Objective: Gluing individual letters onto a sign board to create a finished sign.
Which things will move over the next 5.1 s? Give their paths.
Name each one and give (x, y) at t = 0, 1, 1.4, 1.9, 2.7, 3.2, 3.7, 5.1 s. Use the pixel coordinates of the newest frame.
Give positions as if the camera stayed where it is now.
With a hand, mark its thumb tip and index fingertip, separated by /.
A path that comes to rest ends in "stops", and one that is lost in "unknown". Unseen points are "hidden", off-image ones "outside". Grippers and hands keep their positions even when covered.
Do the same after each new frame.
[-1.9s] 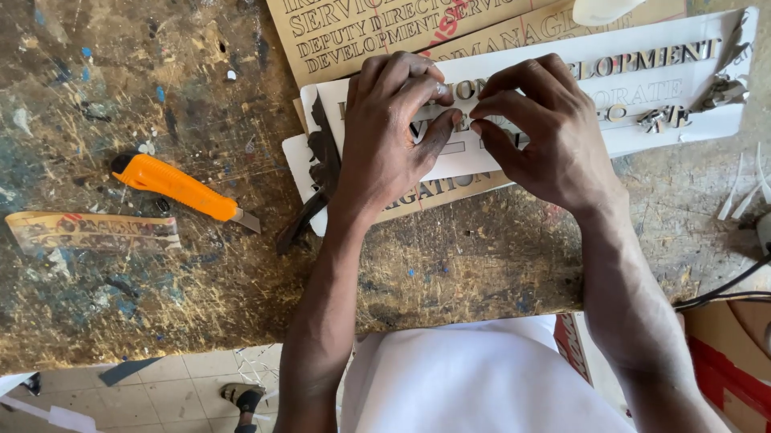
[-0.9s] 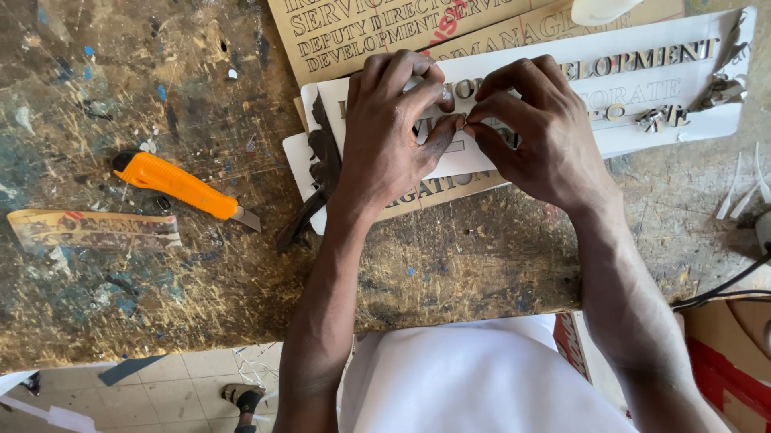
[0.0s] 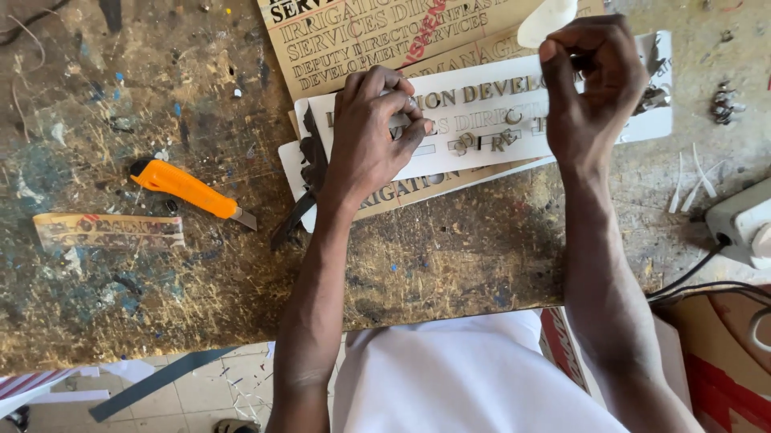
small translucent white glue bottle: (546, 23) (546, 23) (546, 23) (546, 23) (589, 33) (584, 36) (581, 35) (543, 80)
small metallic letter S: (432, 126) (431, 126) (433, 130) (432, 131) (433, 129) (438, 131) (443, 133) (422, 104)
left hand: (431, 127)/(414, 124) (432, 128)/(415, 123) (431, 135)/(413, 124) (432, 137)/(414, 127) (429, 131)/(414, 121) (466, 162)/(449, 146) (449, 146)/(438, 127) (425, 115)/(420, 99)
right hand: (549, 43)/(554, 52) (545, 43)/outside (539, 52)/outside (529, 50)/(554, 6) (577, 47)/(601, 0) (569, 56)/(589, 17) (562, 54)/(588, 26) (519, 72)/(554, 97)

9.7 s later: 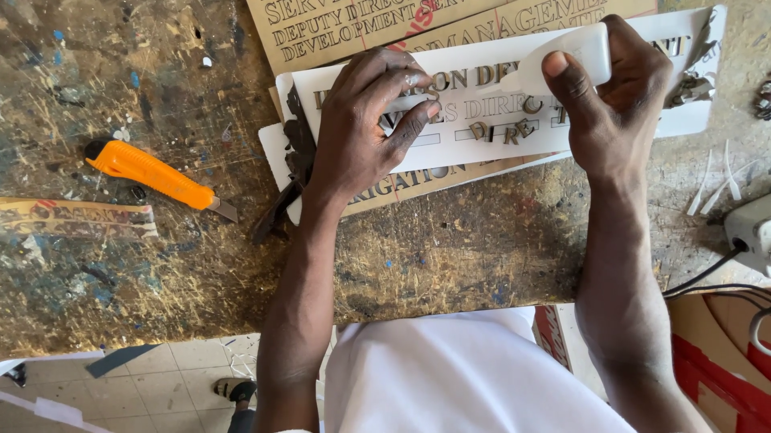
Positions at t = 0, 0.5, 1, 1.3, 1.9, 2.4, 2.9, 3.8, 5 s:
small translucent white glue bottle: (567, 61) (569, 61) (566, 62) (577, 57) (577, 56) (626, 22) outside outside outside
small metallic letter S: (432, 94) (433, 94) (433, 94) (433, 94) (434, 93) (436, 100) (429, 95) (435, 105) (444, 117)
left hand: (436, 105)/(431, 84) (437, 105)/(430, 84) (437, 104)/(430, 85) (436, 103)/(431, 85) (438, 104)/(431, 83) (439, 109)/(434, 86) (434, 109)/(429, 83) (439, 125)/(435, 93) (436, 124)/(439, 85)
right hand: (547, 56)/(591, 94) (549, 57)/(586, 91) (546, 56)/(595, 95) (562, 52)/(573, 78) (561, 51)/(576, 78) (618, 34)/outside outside outside (453, 123)/(449, 113)

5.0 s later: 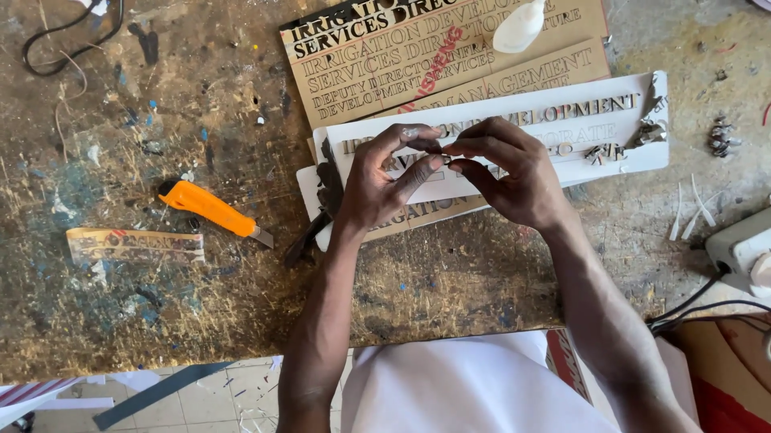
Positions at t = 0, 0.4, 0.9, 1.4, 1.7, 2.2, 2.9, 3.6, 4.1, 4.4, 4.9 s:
small metallic letter S: (443, 158) (447, 158) (465, 141) (452, 156) (450, 154) (446, 154) stops
right hand: (451, 162)/(447, 154) (452, 163)/(443, 150) (468, 148)/(463, 132) (460, 161)/(452, 145) (460, 159)/(450, 145) (461, 159)/(447, 141) (451, 158)/(446, 139) stops

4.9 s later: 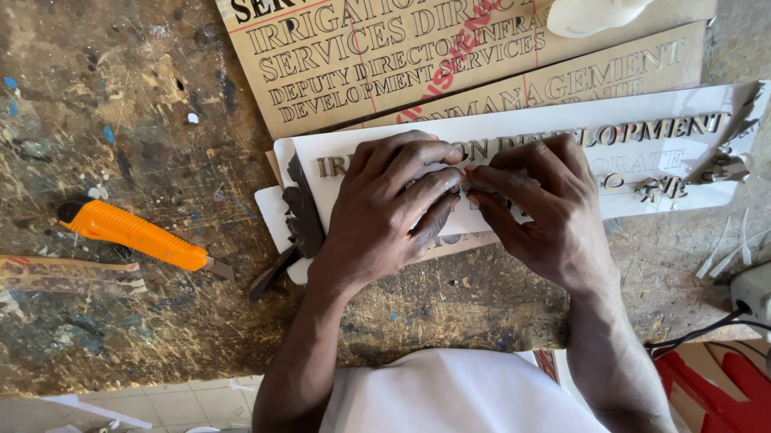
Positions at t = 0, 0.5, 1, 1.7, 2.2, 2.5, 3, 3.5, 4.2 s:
left hand: (461, 193)/(456, 171) (459, 191)/(455, 174) (458, 190)/(454, 174) (461, 193)/(458, 177) (463, 201)/(465, 182) (461, 200)/(463, 183) (455, 200)/(460, 183) (456, 204)/(465, 194) (459, 204)/(458, 196)
right hand: (471, 195)/(471, 171) (472, 191)/(471, 173) (471, 194)/(471, 172) (471, 193)/(471, 173) (470, 193)/(472, 172) (470, 193)/(471, 171) (502, 187)/(496, 167) (495, 206)/(486, 203) (494, 207)/(486, 205)

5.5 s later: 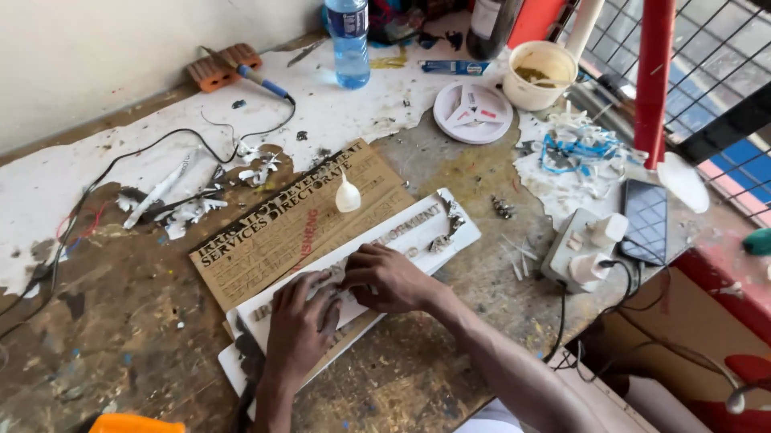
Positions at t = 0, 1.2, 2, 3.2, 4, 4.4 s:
left hand: (340, 303)/(336, 288) (332, 295)/(334, 287) (330, 296)/(333, 289) (329, 295)/(330, 292) (294, 296)/(298, 278) (325, 332)/(284, 271)
right hand: (351, 294)/(342, 290) (347, 287)/(349, 290) (349, 288)/(344, 288) (348, 285)/(344, 290) (370, 231)/(359, 222) (343, 219)/(352, 172)

